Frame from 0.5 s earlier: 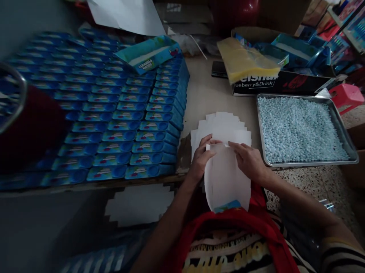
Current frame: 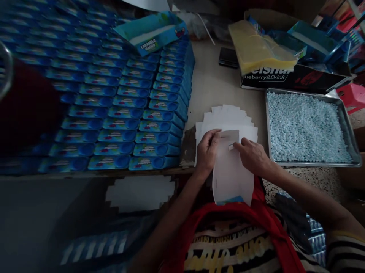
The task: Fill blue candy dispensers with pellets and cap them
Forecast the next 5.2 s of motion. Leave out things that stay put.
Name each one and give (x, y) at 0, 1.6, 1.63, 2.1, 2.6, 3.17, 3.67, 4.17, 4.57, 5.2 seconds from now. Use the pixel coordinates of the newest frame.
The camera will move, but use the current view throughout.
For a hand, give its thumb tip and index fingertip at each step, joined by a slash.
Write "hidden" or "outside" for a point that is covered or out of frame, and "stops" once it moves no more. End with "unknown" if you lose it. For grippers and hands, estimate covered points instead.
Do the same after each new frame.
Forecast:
white and teal cardboard tray blank: (232, 168) (236, 153) (237, 149) (235, 145) (228, 143) (222, 153) (226, 153) (234, 162) (235, 170) (236, 169)
left hand: (220, 134)/(220, 134) (211, 155)/(218, 160) (211, 154)/(219, 159) (209, 146)/(215, 152) (223, 163)/(228, 162) (219, 125)/(209, 119) (219, 135)/(208, 126) unknown
right hand: (242, 148)/(236, 147) (211, 125)/(208, 121) (211, 125)/(208, 121) (271, 154)/(263, 143) (257, 149)/(251, 139) (245, 142)/(250, 130) (234, 137)/(243, 112) (247, 147)/(239, 133) (245, 152)/(236, 143) (238, 136)/(234, 135)

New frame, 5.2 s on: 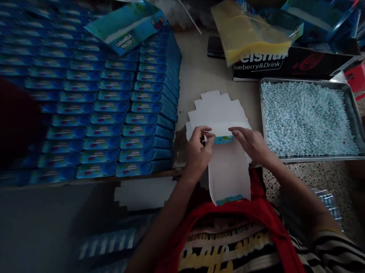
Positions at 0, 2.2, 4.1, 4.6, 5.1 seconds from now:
white and teal cardboard tray blank: (229, 168) (215, 144) (217, 144) (217, 134) (215, 136)
left hand: (212, 137)/(213, 133) (223, 167)/(222, 156) unknown
right hand: (230, 134)/(227, 133) (240, 130)/(242, 125) (239, 142)/(233, 146) (225, 141)/(223, 141) (220, 148)/(226, 144)

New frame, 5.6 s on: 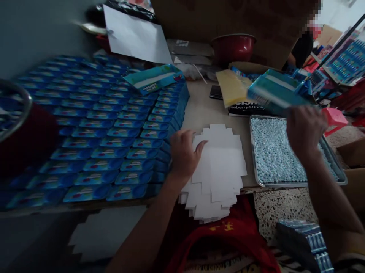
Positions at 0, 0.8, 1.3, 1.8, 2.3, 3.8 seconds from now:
white and teal cardboard tray blank: (278, 94) (277, 81) stops
white and teal cardboard tray blank: (220, 162) (220, 162) (223, 177) (224, 180) (222, 181) (214, 155)
left hand: (208, 145)/(199, 134) (206, 134)/(201, 133) (207, 148)/(213, 144) (211, 142)/(207, 139) (210, 152)/(207, 145) (168, 203)/(151, 202)
right hand: (282, 110)/(281, 114) (230, 140)/(232, 125) (235, 147)/(236, 146) (224, 149)/(222, 146) (215, 148)/(215, 145) (241, 146)/(240, 141)

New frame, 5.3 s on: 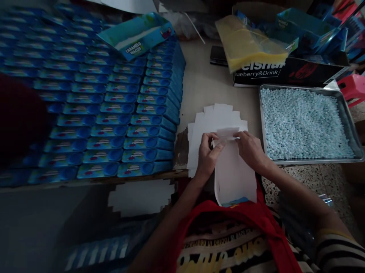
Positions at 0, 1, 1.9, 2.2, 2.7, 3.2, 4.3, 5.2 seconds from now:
white and teal cardboard tray blank: (234, 168) (235, 172) (224, 140) (223, 143) (228, 141) (217, 143) stops
left hand: (225, 141)/(216, 140) (216, 144)/(209, 140) (227, 144)/(223, 152) (225, 159)/(224, 155) (222, 154)/(223, 156) unknown
right hand: (238, 139)/(233, 138) (217, 143)/(218, 144) (242, 159)/(235, 154) (234, 156)/(235, 154) (232, 158)/(234, 154) (235, 152)/(229, 152) (221, 156)/(227, 152) (238, 132)/(237, 135)

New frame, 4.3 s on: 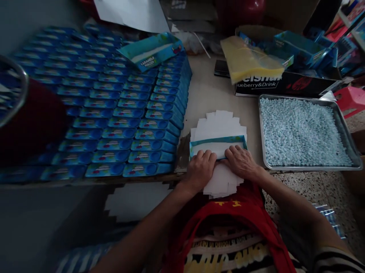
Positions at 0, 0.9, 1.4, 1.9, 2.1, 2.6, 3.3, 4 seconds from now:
white and teal cardboard tray blank: (218, 149) (220, 147) (276, 44) stops
white and teal cardboard tray blank: hidden hidden (222, 153) (221, 152) (218, 156) (226, 151) (229, 162) (233, 161)
left hand: (215, 160)/(213, 162) (206, 156)/(213, 153) (216, 131)/(211, 119) (222, 129)/(221, 110) (219, 116)/(218, 112) (210, 114)/(204, 109) (222, 125)/(222, 127) (221, 135)/(219, 125)
right hand: (221, 160)/(227, 157) (238, 138)/(237, 140) outside/(317, 2) (235, 132)/(238, 117) (239, 129)/(241, 123) (250, 124)/(251, 119) (238, 131)/(231, 129) (225, 131)/(222, 130)

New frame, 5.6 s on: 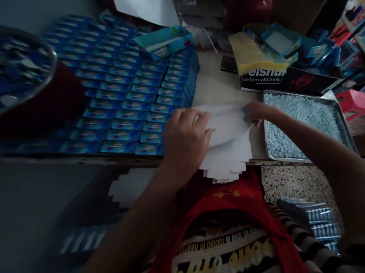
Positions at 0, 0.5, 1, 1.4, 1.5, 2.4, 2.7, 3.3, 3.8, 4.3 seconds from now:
white and teal cardboard tray blank: hidden (232, 138) (230, 159) (232, 160) (231, 160) (232, 159) (230, 137) (227, 135) (228, 136) (218, 142)
left hand: (216, 132)/(217, 122) (208, 135)/(195, 132) (213, 127)/(218, 133) (221, 124)/(221, 128) (221, 124)/(222, 132) (206, 149)/(213, 145) (221, 145)/(223, 149) (228, 150)/(227, 145) (224, 146)/(222, 148) (222, 130)/(216, 134)

